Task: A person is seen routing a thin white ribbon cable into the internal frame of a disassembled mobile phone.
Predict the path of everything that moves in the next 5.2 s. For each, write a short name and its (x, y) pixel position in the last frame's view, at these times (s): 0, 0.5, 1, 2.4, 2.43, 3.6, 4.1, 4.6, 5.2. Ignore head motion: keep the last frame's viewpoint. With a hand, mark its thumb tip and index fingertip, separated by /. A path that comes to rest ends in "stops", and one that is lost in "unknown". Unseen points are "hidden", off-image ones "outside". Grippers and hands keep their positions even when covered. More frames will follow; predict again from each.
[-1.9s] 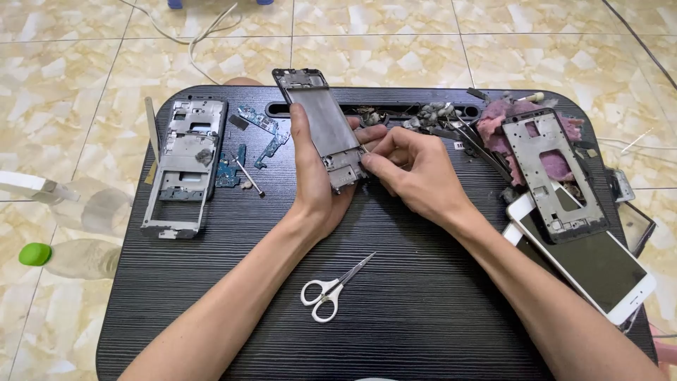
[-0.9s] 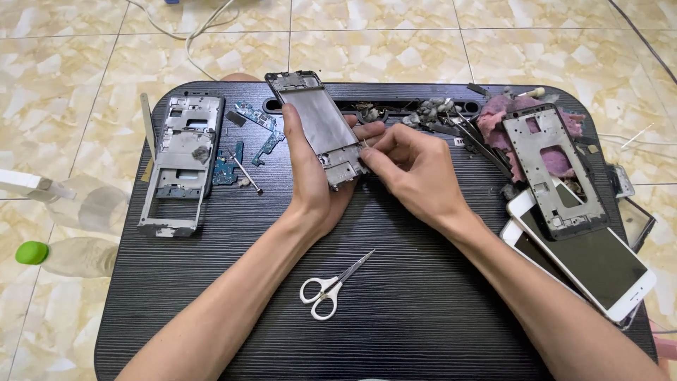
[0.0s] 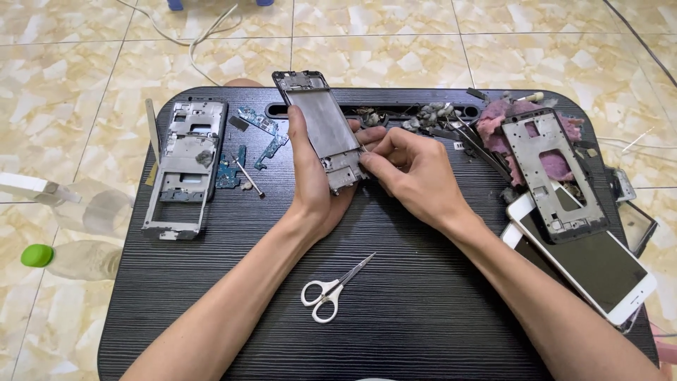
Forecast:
right hand: (364, 157)/(367, 161) (368, 158)/(371, 162) (367, 156)/(369, 165) (384, 153)/(372, 145) (382, 152)/(371, 146) (378, 155)/(376, 155) stops

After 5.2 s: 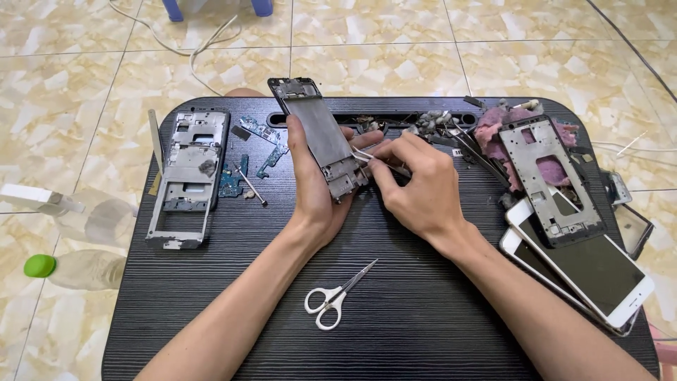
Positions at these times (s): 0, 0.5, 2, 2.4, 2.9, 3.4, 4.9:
black phone chassis with grey metal plate: (317, 138) (320, 140) (312, 134) (308, 140) stops
curved metal tweezers: (392, 166) (393, 169) (390, 167) (390, 167) (384, 168) (384, 168) (384, 188)
left hand: (277, 122)/(342, 132) (277, 122)/(346, 134) (272, 122)/(338, 125) (270, 129)/(332, 129) (268, 129)/(329, 127) (270, 132)/(329, 131) (271, 135)/(338, 123)
right hand: (374, 159)/(373, 160) (375, 160)/(374, 162) (373, 161)/(373, 163) (373, 155)/(372, 159) (361, 160)/(367, 161) (365, 160)/(368, 166) (370, 175)/(371, 183)

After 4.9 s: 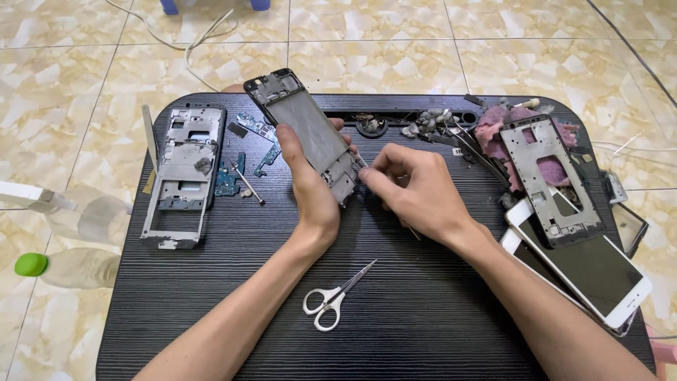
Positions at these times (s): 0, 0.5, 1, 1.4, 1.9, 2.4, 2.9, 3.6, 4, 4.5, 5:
left hand: (270, 132)/(339, 120) (264, 134)/(332, 127) (267, 131)/(335, 121) (272, 129)/(340, 130) (270, 128)/(334, 134) (266, 119)/(336, 131) (268, 121)/(336, 133) (262, 114)/(335, 127) (265, 112)/(341, 127) (260, 117)/(337, 132) (265, 116)/(338, 131)

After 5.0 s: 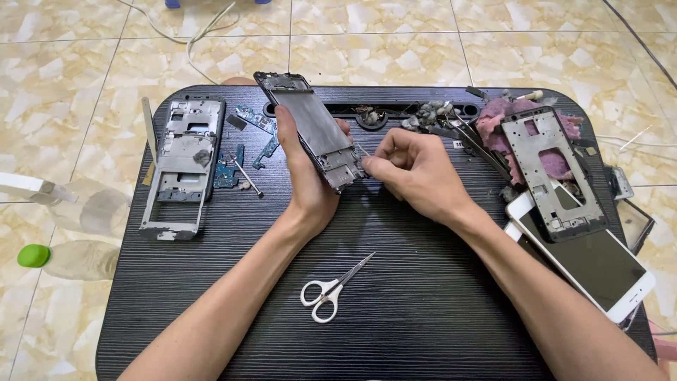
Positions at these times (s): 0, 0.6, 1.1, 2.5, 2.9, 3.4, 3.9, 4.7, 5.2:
left hand: (266, 107)/(339, 124) (259, 109)/(336, 122) (259, 105)/(334, 118) (260, 108)/(337, 121) (264, 109)/(342, 121) (262, 116)/(333, 122) (257, 106)/(335, 115) (253, 103)/(334, 113) (252, 105)/(333, 115)
right hand: (370, 165)/(377, 170) (364, 162)/(374, 169) (357, 162)/(370, 174) (364, 160)/(375, 169) (364, 159)/(377, 170) (355, 155)/(373, 171) (362, 158)/(377, 172) stops

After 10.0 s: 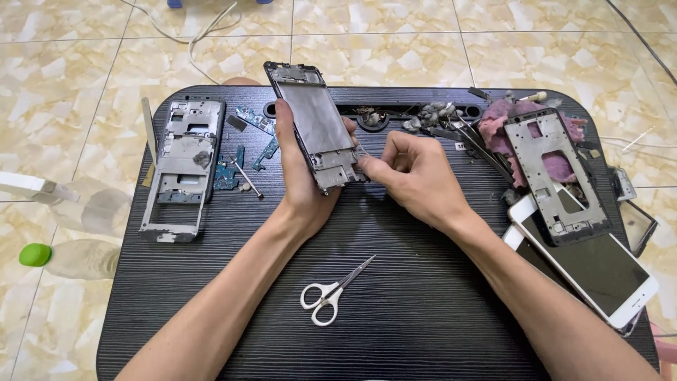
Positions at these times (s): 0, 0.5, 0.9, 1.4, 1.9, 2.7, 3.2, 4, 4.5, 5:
left hand: (261, 94)/(345, 115) (260, 96)/(346, 118) (261, 96)/(344, 119) (261, 96)/(342, 121) (260, 96)/(344, 117) (276, 102)/(349, 115) (276, 100)/(345, 116) (282, 106)/(345, 122) (290, 112)/(346, 126) (280, 112)/(343, 128)

